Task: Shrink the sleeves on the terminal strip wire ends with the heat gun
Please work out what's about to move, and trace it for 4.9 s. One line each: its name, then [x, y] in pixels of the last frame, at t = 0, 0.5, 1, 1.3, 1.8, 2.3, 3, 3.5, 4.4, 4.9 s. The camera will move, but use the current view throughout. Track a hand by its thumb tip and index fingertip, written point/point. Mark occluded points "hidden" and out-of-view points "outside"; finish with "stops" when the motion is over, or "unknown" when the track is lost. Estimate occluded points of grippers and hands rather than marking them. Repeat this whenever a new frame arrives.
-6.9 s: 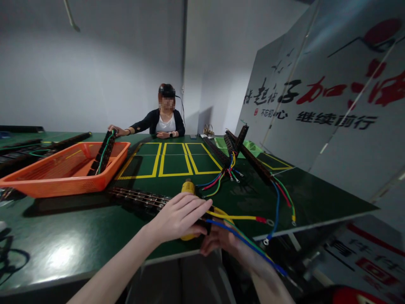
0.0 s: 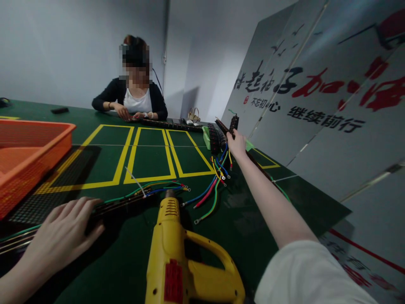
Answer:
yellow heat gun: [170, 253] [169, 256] [167, 290] outside [145, 297] [171, 291] outside [164, 299] [152, 299] [156, 294]
black terminal strip with colored wires: [63, 225] [27, 248] outside outside outside outside outside outside outside outside
left hand: [102, 221]/[101, 204] [98, 221]/[99, 208] [78, 231]/[88, 217] [85, 230]/[96, 214] [126, 214]/[130, 206] [137, 210]/[135, 208] [130, 208]/[134, 206] [129, 208]/[132, 209] [131, 213]/[133, 208] [130, 214]/[132, 209]
right hand: [225, 134]/[231, 131] [184, 298]/[186, 254] outside/[190, 289] outside/[175, 303] outside/[183, 296] [212, 295]/[211, 295] outside outside/[205, 299] outside/[194, 301] [196, 303]/[198, 296]

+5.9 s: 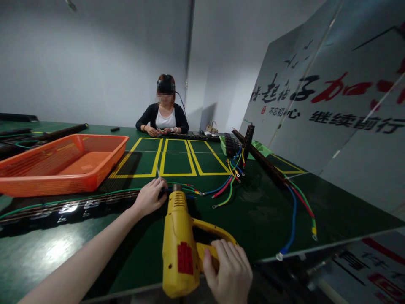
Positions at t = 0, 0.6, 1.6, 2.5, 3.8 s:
yellow heat gun: [180, 243] [181, 250] [199, 247] [194, 247] [176, 246]
right hand: [210, 249]/[210, 248] [215, 252]/[212, 251] [228, 250]/[228, 250] [226, 248]/[224, 251] [209, 249]/[206, 251]

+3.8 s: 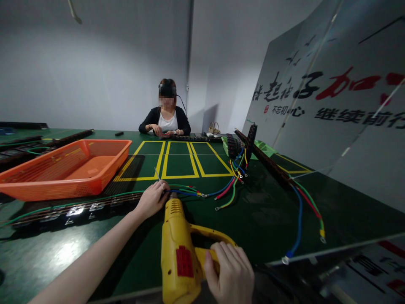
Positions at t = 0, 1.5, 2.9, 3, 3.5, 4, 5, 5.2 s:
yellow heat gun: [178, 249] [209, 251] [209, 237] [214, 237] [212, 238] [187, 247] [216, 235] [212, 237]
left hand: [168, 192]/[169, 192] [178, 190]/[176, 195] [179, 183]/[178, 193] [179, 183]/[178, 193] [179, 183]/[179, 191] [179, 182]/[177, 192] [173, 189]/[173, 193] [173, 189]/[173, 193]
right hand: [211, 252]/[209, 254] [242, 258]/[240, 254] [240, 245]/[237, 244] [245, 245]/[242, 244] [241, 245]/[239, 246] [218, 251]/[216, 248] [246, 245]/[243, 244] [242, 246]/[240, 245]

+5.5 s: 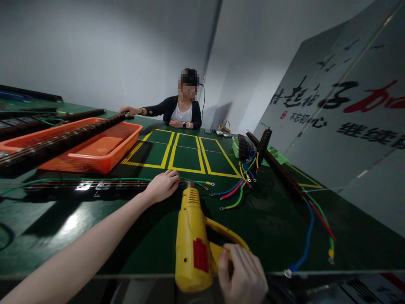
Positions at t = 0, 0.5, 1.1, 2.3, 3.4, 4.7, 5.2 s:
yellow heat gun: [193, 239] [187, 242] [214, 232] [192, 239] [189, 241] [205, 232] [189, 238]
right hand: [224, 252]/[221, 248] [223, 252]/[218, 248] [246, 246]/[242, 246] [225, 250]/[221, 247] [222, 251]/[220, 249] [236, 245]/[234, 246] [222, 249]/[219, 247]

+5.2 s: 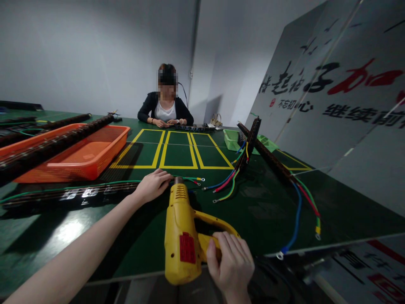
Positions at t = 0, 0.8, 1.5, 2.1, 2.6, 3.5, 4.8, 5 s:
yellow heat gun: [182, 233] [208, 223] [185, 235] [209, 223] [195, 230] [188, 245] [174, 245] [194, 237]
left hand: [170, 181]/[173, 180] [170, 180]/[174, 180] [170, 180]/[174, 181] [170, 180]/[175, 180] [170, 181]/[176, 179] [167, 180]/[173, 176] [169, 171]/[168, 180] [170, 172]/[168, 180]
right hand: [214, 240]/[212, 238] [238, 231]/[236, 233] [218, 240]/[215, 238] [238, 233]/[236, 234] [225, 238]/[224, 237] [221, 246]/[218, 243] [210, 249]/[207, 243] [227, 245]/[223, 240]

